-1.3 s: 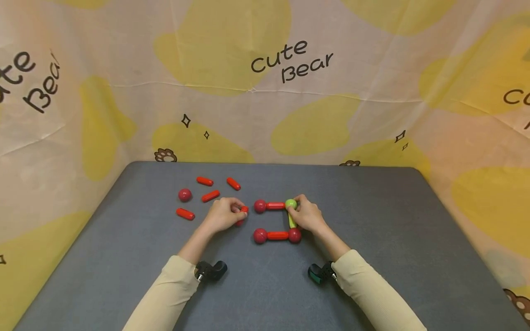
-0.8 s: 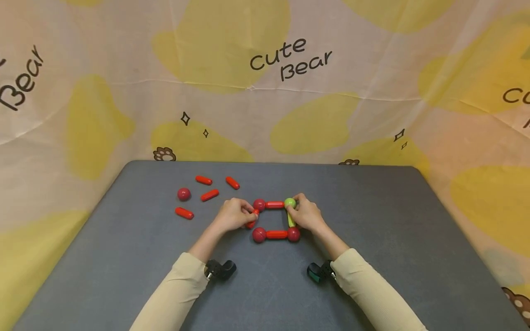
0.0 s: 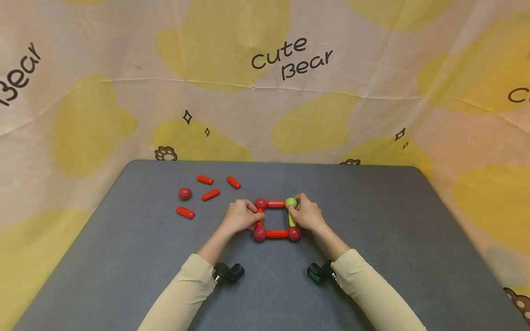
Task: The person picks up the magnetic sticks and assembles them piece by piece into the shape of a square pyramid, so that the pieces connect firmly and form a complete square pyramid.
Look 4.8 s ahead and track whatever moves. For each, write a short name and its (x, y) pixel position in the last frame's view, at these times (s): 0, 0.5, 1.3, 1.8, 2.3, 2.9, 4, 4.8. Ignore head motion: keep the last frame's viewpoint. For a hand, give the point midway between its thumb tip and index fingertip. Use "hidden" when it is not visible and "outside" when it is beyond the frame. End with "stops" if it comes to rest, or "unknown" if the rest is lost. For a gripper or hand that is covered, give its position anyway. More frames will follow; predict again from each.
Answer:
red magnetic stick: (210, 194) (210, 194) (210, 194) (210, 194) (210, 194) (214, 192) (235, 194) (254, 214)
left hand: (257, 215) (257, 215) (237, 194) (220, 184) (215, 188) (214, 191) (237, 197) (255, 217)

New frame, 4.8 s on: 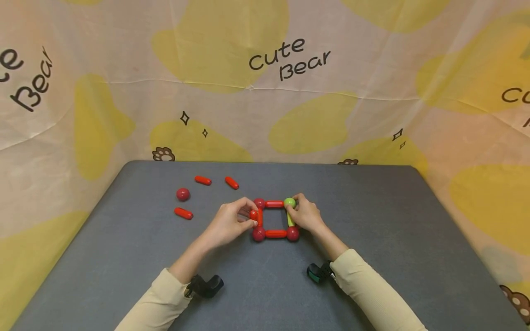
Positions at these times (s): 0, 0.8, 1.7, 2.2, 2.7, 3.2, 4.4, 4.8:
red magnetic stick: (253, 215) (258, 222) (258, 223) (266, 225) (275, 227) stops
left hand: (254, 218) (257, 225) (258, 203) (256, 205) (253, 213) (252, 217) (185, 208) (184, 211)
right hand: (287, 203) (287, 202) (287, 223) (290, 217) (291, 211) stops

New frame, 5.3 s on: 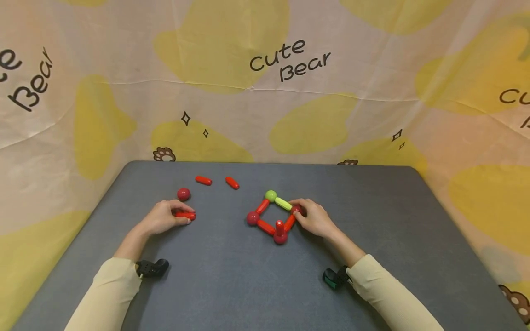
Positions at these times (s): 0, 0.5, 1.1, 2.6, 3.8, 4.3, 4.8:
red magnetic stick: (279, 227) (279, 227) (279, 227) (279, 227) (293, 218) stops
red magnetic stick: (185, 215) (187, 216) (216, 207) (252, 208) (259, 219) stops
left hand: (188, 216) (190, 218) (218, 209) (250, 209) (256, 230) (248, 223) (251, 202)
right hand: (289, 209) (288, 209) (289, 209) (289, 209) (284, 197) (292, 200) (294, 218)

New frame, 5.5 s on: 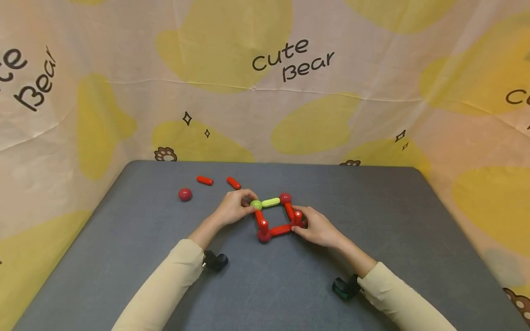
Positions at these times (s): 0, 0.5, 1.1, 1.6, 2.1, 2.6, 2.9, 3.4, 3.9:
red magnetic stick: (281, 230) (288, 226) (291, 222) stops
red magnetic stick: (298, 216) (300, 209) (300, 204) stops
red magnetic stick: (264, 225) (277, 229) (284, 230) stops
left hand: (254, 205) (253, 216) (254, 222) (244, 197) (238, 181) (236, 182) (237, 185) (237, 191) (239, 191)

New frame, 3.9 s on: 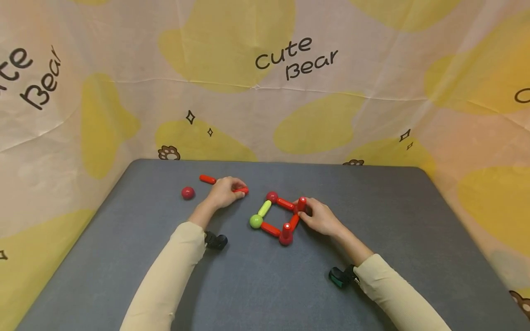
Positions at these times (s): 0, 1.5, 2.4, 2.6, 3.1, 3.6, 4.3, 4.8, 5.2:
red magnetic stick: (294, 222) (294, 222) (294, 220) (295, 217) (295, 213) (296, 213) (296, 213) (295, 211) (290, 206)
red magnetic stick: (302, 203) (302, 203) (302, 202) (301, 198) (297, 193) (295, 193) (295, 192) (292, 191) (281, 188)
red magnetic stick: (287, 229) (287, 229) (288, 228) (292, 226) (300, 221) (303, 220) (304, 219) (304, 218) (305, 209)
red magnetic stick: (242, 190) (255, 210) (257, 213) (259, 216) (264, 222) (268, 225) (268, 225) (271, 227) (280, 229)
left hand: (242, 190) (254, 212) (255, 222) (257, 225) (261, 232) (262, 230) (258, 202) (259, 205) (255, 215)
right hand: (293, 210) (293, 210) (293, 207) (293, 204) (289, 199) (292, 199) (302, 221) (296, 220) (296, 215)

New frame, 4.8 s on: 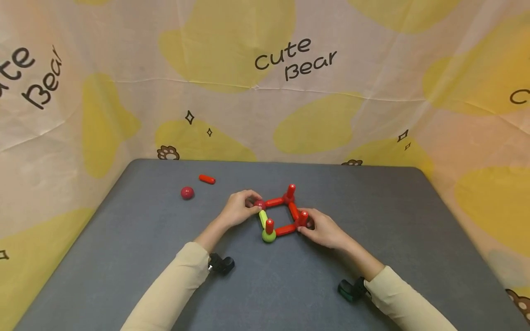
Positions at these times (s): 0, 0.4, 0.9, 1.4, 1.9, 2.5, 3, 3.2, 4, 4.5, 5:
red magnetic stick: (294, 211) (289, 206) (283, 203) stops
red magnetic stick: (291, 190) (281, 187) (273, 188) stops
red magnetic stick: (303, 217) (304, 209) (300, 203) stops
red magnetic stick: (270, 226) (279, 228) (284, 229) stops
red magnetic stick: (207, 179) (207, 179) (207, 179) (207, 179) (207, 179) (207, 179) (207, 179) (214, 180) (219, 184) (222, 183) (234, 189)
left hand: (258, 204) (255, 214) (253, 221) (248, 207) (226, 177) (217, 170) (215, 178) (216, 180) (219, 184) (222, 185) (235, 192)
right hand: (295, 220) (295, 215) (292, 210) stops

